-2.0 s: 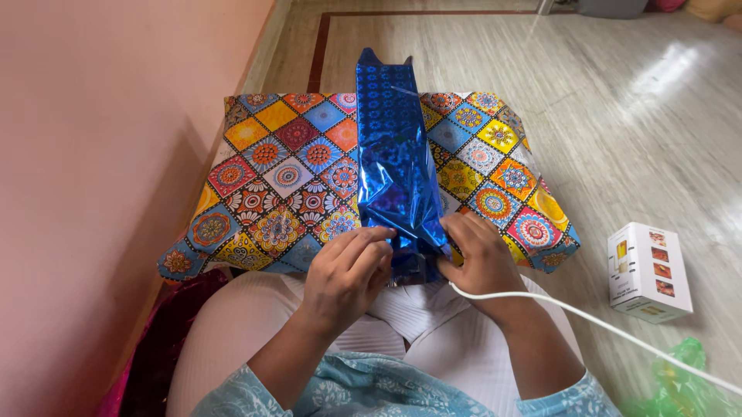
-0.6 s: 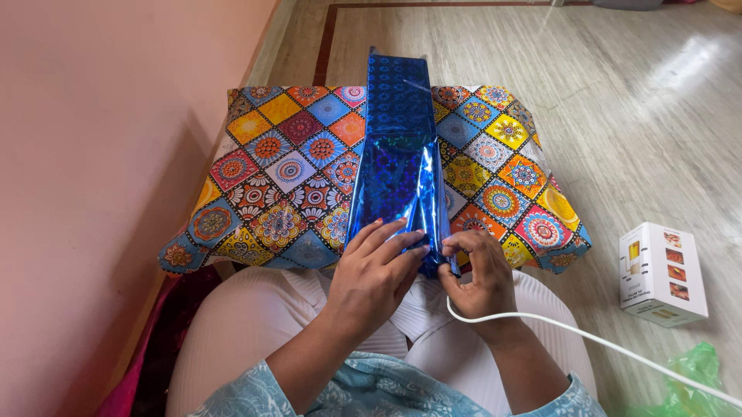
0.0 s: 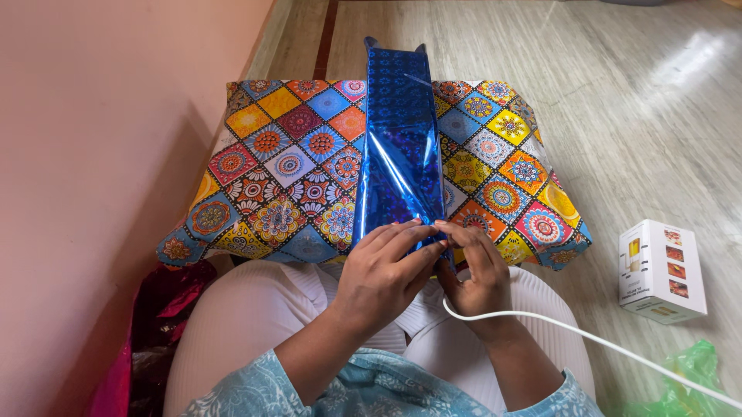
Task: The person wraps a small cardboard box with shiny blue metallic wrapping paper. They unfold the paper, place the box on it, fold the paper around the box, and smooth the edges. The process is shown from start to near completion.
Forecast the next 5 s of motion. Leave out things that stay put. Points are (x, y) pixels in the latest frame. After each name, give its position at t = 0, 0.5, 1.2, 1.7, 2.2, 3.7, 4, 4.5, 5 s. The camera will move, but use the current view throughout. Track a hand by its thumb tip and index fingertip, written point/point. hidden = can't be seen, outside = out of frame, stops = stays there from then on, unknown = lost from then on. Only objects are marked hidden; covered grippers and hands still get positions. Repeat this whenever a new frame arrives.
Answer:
left hand: (434, 266)/(442, 242) (419, 258)/(416, 229) (417, 247)/(420, 213) (376, 250)/(390, 213) (377, 250)/(397, 226) (376, 259)/(361, 203) (388, 258)/(351, 221) (380, 263)/(357, 218) (364, 264)/(383, 233)
right hand: (439, 253)/(442, 225) (452, 245)/(450, 229) (454, 246)/(453, 232) (454, 247)/(450, 231) (453, 250)/(450, 234) (445, 252)/(448, 238) (443, 252)/(445, 237) (443, 256)/(444, 238) (439, 256)/(431, 234)

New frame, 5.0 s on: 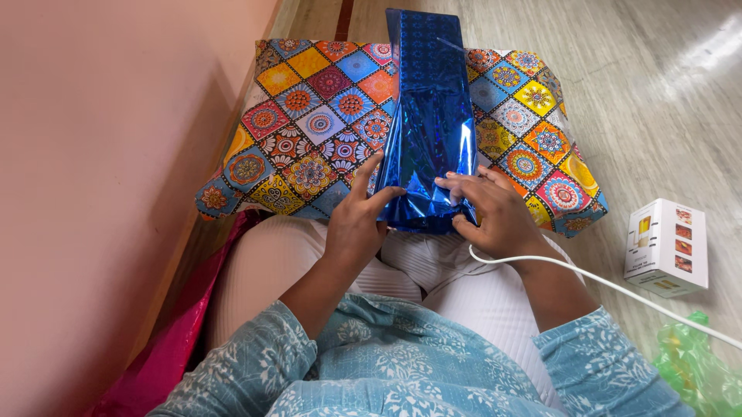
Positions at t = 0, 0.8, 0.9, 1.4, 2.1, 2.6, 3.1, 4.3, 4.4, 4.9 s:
left hand: (380, 221)/(401, 191) (380, 230)/(394, 185) (383, 227)/(393, 183) (379, 227)/(394, 191) (400, 172)/(369, 147) (403, 162)/(384, 149) (404, 162)/(388, 154) (426, 119)/(443, 68) (424, 118)/(443, 67) (419, 111)/(442, 67)
right hand: (455, 217)/(449, 195) (440, 213)/(433, 204) (436, 216)/(431, 206) (408, 172)/(413, 148) (416, 194)/(419, 177) (422, 190)/(422, 175) (417, 165)/(418, 145) (410, 196)/(412, 167) (411, 202)/(413, 176) (432, 183)/(425, 176)

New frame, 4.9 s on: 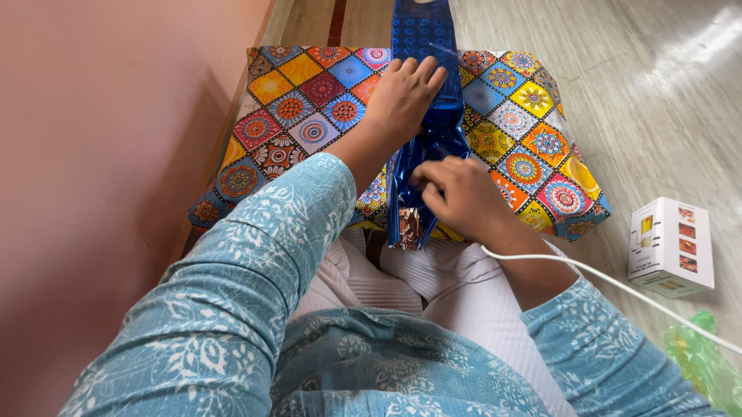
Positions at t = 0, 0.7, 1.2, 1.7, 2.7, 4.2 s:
left hand: (415, 119)/(437, 74) (414, 105)/(433, 76) (419, 103)/(434, 78) (417, 106)/(435, 77) (420, 104)/(436, 78) (420, 106)/(398, 73)
right hand: (429, 193)/(422, 186) (442, 189)/(429, 185) (436, 169)/(436, 169) (445, 173)/(438, 164) (427, 157)/(425, 155) (420, 176)/(410, 164)

